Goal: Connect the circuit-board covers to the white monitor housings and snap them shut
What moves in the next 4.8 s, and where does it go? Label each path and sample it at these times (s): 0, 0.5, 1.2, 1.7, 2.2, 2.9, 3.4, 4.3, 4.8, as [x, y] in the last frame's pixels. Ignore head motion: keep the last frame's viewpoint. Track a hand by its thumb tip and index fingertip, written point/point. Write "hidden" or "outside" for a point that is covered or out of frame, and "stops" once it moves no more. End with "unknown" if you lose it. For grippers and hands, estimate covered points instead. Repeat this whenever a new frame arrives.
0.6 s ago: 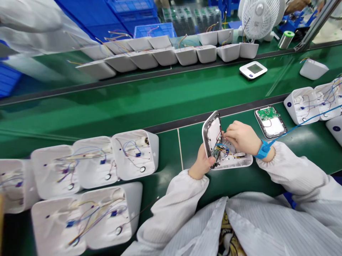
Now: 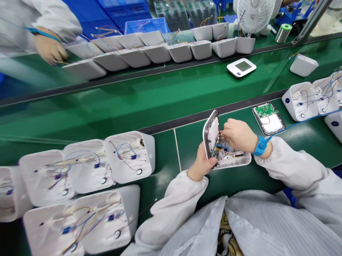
white display cover with circuit board: [212, 137] [212, 137] [215, 137] [214, 137] [219, 137] [228, 137] [221, 143] [215, 149] [215, 147]
white display cover with circuit board: [241, 68] [241, 68] [241, 68] [241, 68] [241, 68] [241, 68] [241, 68] [245, 90] [271, 122]
left hand: [212, 159]/[217, 138] [213, 158]/[220, 135] [217, 160]/[219, 130] [215, 157]/[218, 130] [222, 158]/[220, 127] [232, 160]/[228, 126] [222, 170]/[220, 132] [215, 178]/[213, 137] [214, 177]/[213, 136]
right hand: [223, 134]/[225, 139] [219, 141]/[222, 143] [226, 146]/[229, 145] [224, 145]/[223, 146] [225, 146]/[226, 143] [233, 145]/[227, 143] [218, 101]/[218, 98] [244, 67]/[244, 68] [249, 110]/[249, 113]

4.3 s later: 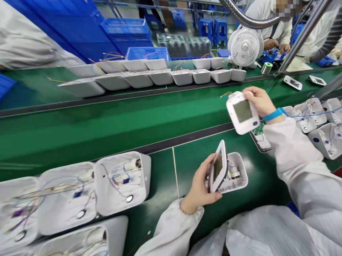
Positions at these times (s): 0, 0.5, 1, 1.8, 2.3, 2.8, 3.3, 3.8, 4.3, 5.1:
white display cover with circuit board: [218, 167] [218, 165] [217, 164] [219, 164] [222, 166] [227, 169] [233, 168] [226, 164] [222, 166] [229, 159]
white monitor housing with wires: [233, 174] [233, 174] [233, 174] [233, 174] [233, 174] [245, 177] [238, 177] [231, 176] [223, 178] [227, 178]
white display cover with circuit board: [243, 113] [266, 140] stops
left hand: [220, 198]/[215, 155] [219, 196]/[215, 155] [219, 196]/[216, 154] [223, 195]/[215, 155] [226, 194]/[217, 158] [230, 190]/[223, 158] [236, 195]/[230, 154] [239, 183]/[214, 156] [216, 143]/[209, 133] [239, 169]/[220, 138]
right hand: [240, 95]/[239, 95] [246, 129]/[246, 131] [221, 172]/[229, 172] [225, 168]/[224, 171] [225, 164]/[229, 169] [226, 158]/[223, 155] [243, 153]/[243, 161] [236, 173]/[235, 152] [233, 169]/[229, 149] [239, 150]/[241, 141]

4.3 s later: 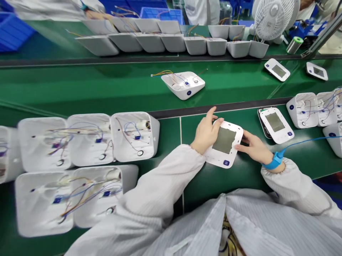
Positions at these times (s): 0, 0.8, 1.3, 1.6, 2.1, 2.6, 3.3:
white display cover with circuit board: [224, 144] [236, 136] [239, 141] [237, 145] [242, 141] [240, 140] [239, 139]
left hand: [222, 120]/[216, 110] [241, 149]/[226, 116] [238, 163]/[227, 130] [239, 166]/[227, 130] [237, 164]/[225, 128] [235, 162]/[227, 132] [234, 157]/[223, 128]
right hand: [235, 148]/[234, 130] [244, 131]/[248, 124] [222, 159]/[212, 136] [221, 151]/[212, 132] [215, 127]/[212, 112] [215, 118]/[219, 111] [235, 126]/[242, 113]

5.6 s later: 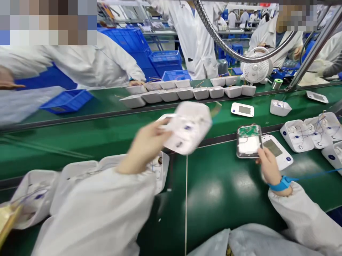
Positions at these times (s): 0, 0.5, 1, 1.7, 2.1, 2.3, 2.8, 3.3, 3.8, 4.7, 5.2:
white display cover with circuit board: [249, 141] [225, 149] [193, 161] [206, 168] [203, 167] [202, 166] [203, 166] [200, 166] [199, 166] [201, 173] [203, 174]
white monitor housing with wires: [188, 127] [231, 180] stops
white display cover with circuit board: [243, 110] [243, 110] [230, 112] [222, 110] [256, 135] [276, 149] [269, 149] stops
white monitor housing with wires: [281, 107] [281, 107] [281, 107] [281, 107] [281, 107] [281, 107] [281, 107] [263, 109] [322, 170] [302, 180] [302, 180]
left hand: [173, 133]/[170, 121] [220, 166]/[221, 147] [180, 169]/[202, 149] [201, 175]/[219, 164] unknown

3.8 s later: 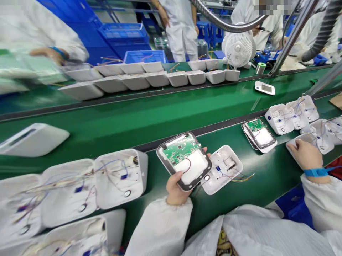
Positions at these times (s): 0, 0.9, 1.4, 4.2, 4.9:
white display cover with circuit board: [184, 161] [188, 168] [190, 168] hidden [194, 165]
white display cover with circuit board: [265, 88] [265, 88] [265, 88] [215, 94] [264, 127]
white monitor housing with wires: [302, 149] [297, 157] stops
left hand: [182, 170]/[194, 147] [186, 183]/[202, 162] [187, 185]/[200, 162] unknown
right hand: [289, 144]/[296, 148] [210, 158]/[209, 158] [210, 155]/[214, 156] [219, 100]/[225, 93] [258, 114]/[260, 110]

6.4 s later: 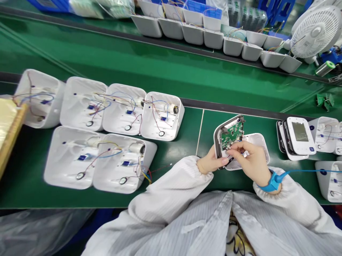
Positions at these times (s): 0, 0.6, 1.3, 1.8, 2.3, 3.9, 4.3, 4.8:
white display cover with circuit board: [229, 139] [230, 140] [231, 139] [232, 140] [240, 143] [237, 131] stops
left hand: [227, 159]/[233, 144] [228, 161]/[236, 142] [230, 158]/[240, 145] [230, 157]/[240, 143] [236, 159]/[242, 154] [236, 150]/[239, 125] [233, 147]/[239, 127] [231, 148]/[237, 127]
right hand: [228, 150]/[229, 152] [226, 151]/[229, 153] [226, 150]/[229, 152] [230, 144]/[238, 131] [246, 154]/[264, 118] [239, 132]/[239, 137] stops

